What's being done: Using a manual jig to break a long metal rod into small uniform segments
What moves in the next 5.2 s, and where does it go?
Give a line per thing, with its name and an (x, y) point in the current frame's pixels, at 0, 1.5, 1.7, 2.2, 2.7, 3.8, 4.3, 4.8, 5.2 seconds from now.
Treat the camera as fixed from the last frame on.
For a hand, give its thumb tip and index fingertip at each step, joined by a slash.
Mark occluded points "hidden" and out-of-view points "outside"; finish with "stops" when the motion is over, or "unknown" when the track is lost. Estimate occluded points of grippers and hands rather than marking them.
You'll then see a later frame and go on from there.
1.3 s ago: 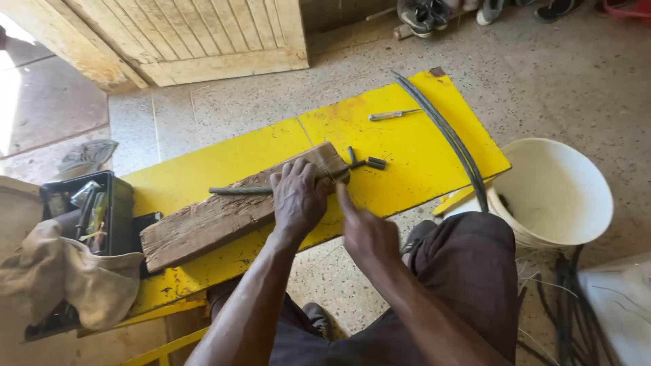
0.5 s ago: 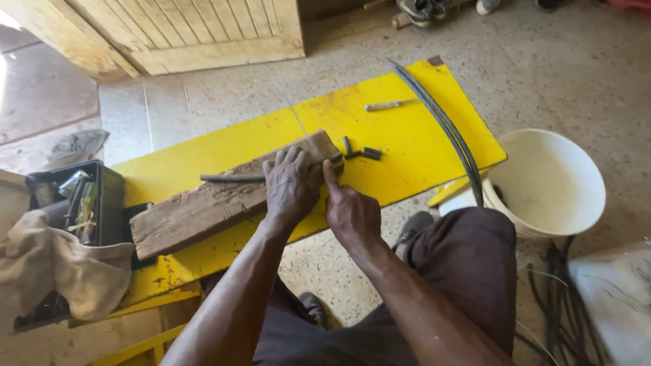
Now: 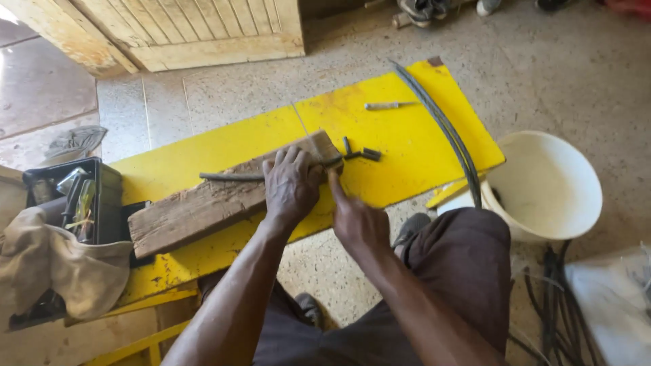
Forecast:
thin hacksaw blade: (312, 139) (306, 140) (322, 157) (309, 139) (324, 158) (323, 156) (362, 148) (395, 127) (402, 138)
left hand: (319, 170)/(309, 173) (320, 171)/(309, 170) (324, 172)/(312, 173) (320, 169)/(308, 169) (319, 169)/(309, 170) (319, 166)/(310, 168) (321, 167)/(311, 168) (316, 174)/(315, 167) (333, 168)/(333, 162)
right hand: (341, 207)/(334, 171) (334, 197)/(326, 164) (354, 228)/(345, 192) (336, 195)/(329, 162) (351, 226)/(342, 192) (353, 225)/(345, 188) (363, 197)/(368, 176) (398, 180)/(401, 157) (405, 189)/(404, 168)

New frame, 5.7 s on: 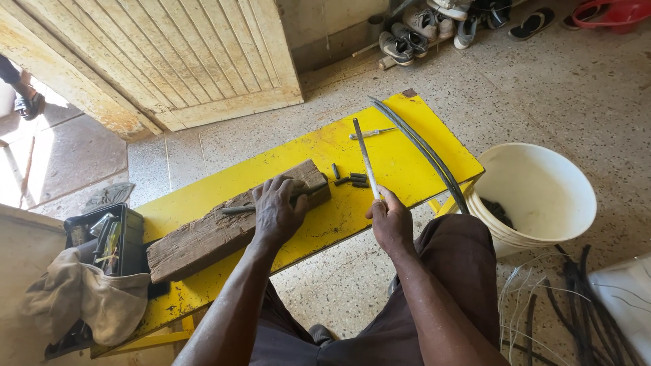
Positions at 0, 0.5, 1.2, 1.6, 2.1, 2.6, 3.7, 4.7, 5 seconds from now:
thin hacksaw blade: (367, 163) (305, 178) (307, 184) (303, 175) (301, 175) (298, 166) (304, 174) (311, 191) (298, 168)
right hand: (376, 204)/(376, 187) (338, 225)/(327, 201) (337, 241)/(326, 210) (332, 231)/(323, 204) (332, 225)/(323, 200) (326, 215)/(317, 192) (336, 231)/(325, 204) (341, 248)/(329, 218) (328, 220)/(318, 192)

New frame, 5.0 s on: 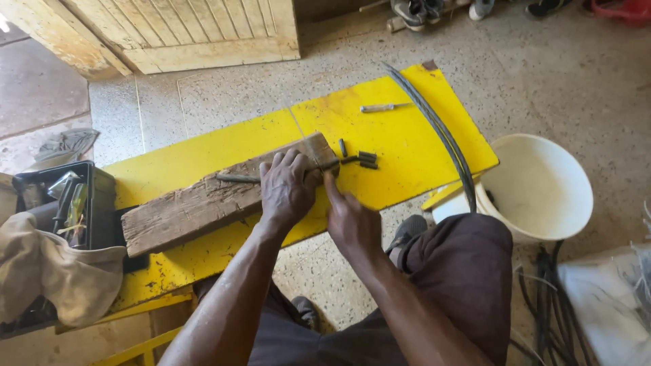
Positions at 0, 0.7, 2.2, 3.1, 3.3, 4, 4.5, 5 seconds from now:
thin hacksaw blade: (309, 142) (313, 145) (321, 165) (318, 159) (314, 145) (323, 126) (397, 137) (404, 154)
left hand: (318, 175)/(306, 174) (319, 172)/(308, 171) (319, 172)/(308, 172) (318, 172)/(307, 173) (319, 172)/(308, 172) (317, 172)/(309, 172) (318, 175)/(313, 170) (297, 182)/(296, 173)
right hand: (337, 205)/(329, 173) (337, 208)/(331, 177) (346, 231)/(340, 201) (344, 224)/(337, 193) (336, 211)/(330, 178) (348, 179)/(340, 150) (401, 188)/(404, 165) (408, 202)/(411, 183)

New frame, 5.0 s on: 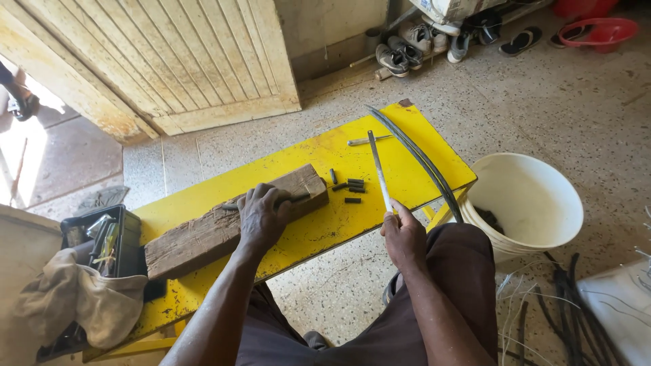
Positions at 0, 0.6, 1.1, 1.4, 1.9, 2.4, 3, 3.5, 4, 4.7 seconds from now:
thin hacksaw blade: (380, 175) (384, 174) (360, 177) (312, 184) (309, 188) (306, 187) (305, 178) (301, 170) stops
dark slightly bent rod: (265, 202) (282, 201) stops
left hand: (290, 205)/(290, 198) (307, 199)/(307, 194) (308, 198)/(307, 193) (308, 198)/(306, 193) (307, 198)/(304, 195) stops
right hand: (389, 215)/(391, 199) (389, 215)/(390, 200) (377, 218)/(374, 200) (344, 231)/(336, 208) (338, 241)/(328, 215) (333, 239)/(324, 215) (329, 227)/(321, 205) (326, 218)/(318, 196) (324, 218)/(316, 194) (328, 222)/(320, 198)

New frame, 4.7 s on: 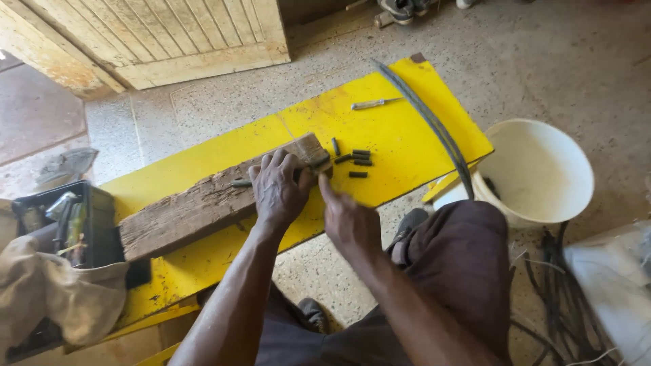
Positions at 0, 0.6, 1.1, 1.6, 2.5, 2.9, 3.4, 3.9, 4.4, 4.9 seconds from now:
thin hacksaw blade: (304, 144) (309, 163) (311, 169) (311, 166) (309, 168) (312, 167) (311, 171) (310, 169) (305, 149) (298, 143)
right hand: (332, 203)/(323, 175) (339, 231)/(330, 199) (339, 236)/(332, 203) (339, 232)/(329, 200) (339, 233)/(329, 202) (342, 235)/(330, 204) (341, 238)/(330, 208) (336, 235)/(328, 207) (330, 217)/(321, 185) (319, 185)/(312, 160)

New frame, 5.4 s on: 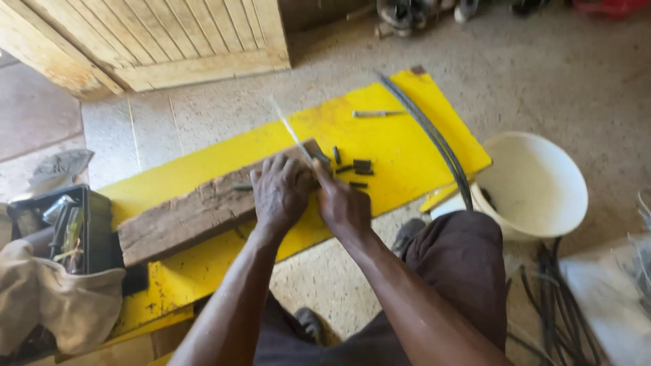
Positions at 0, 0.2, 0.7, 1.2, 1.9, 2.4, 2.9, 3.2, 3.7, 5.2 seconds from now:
thin hacksaw blade: (296, 137) (307, 135) (407, 149) (408, 168) (381, 182) (392, 171) (390, 169) (393, 166) stops
dark slightly bent rod: (276, 180) (271, 184) (272, 182) (272, 186) (278, 187) (284, 184) (295, 181) stops
left hand: (309, 176)/(301, 179) (310, 178)/(303, 178) (303, 182)/(303, 174) (292, 188)/(303, 175) (295, 187)/(298, 181) (307, 184)/(305, 177) (312, 182)/(314, 174) (310, 186)/(307, 167) (311, 183)/(307, 177) (312, 182)/(307, 178)
right hand: (327, 188)/(316, 159) (347, 180)/(335, 156) (415, 202)/(417, 187) (407, 213)/(404, 204) (399, 219)/(392, 219) (407, 213)/(400, 210) (401, 211)/(397, 209) (402, 211)/(397, 210) (410, 204)/(402, 200) (409, 209)/(405, 198)

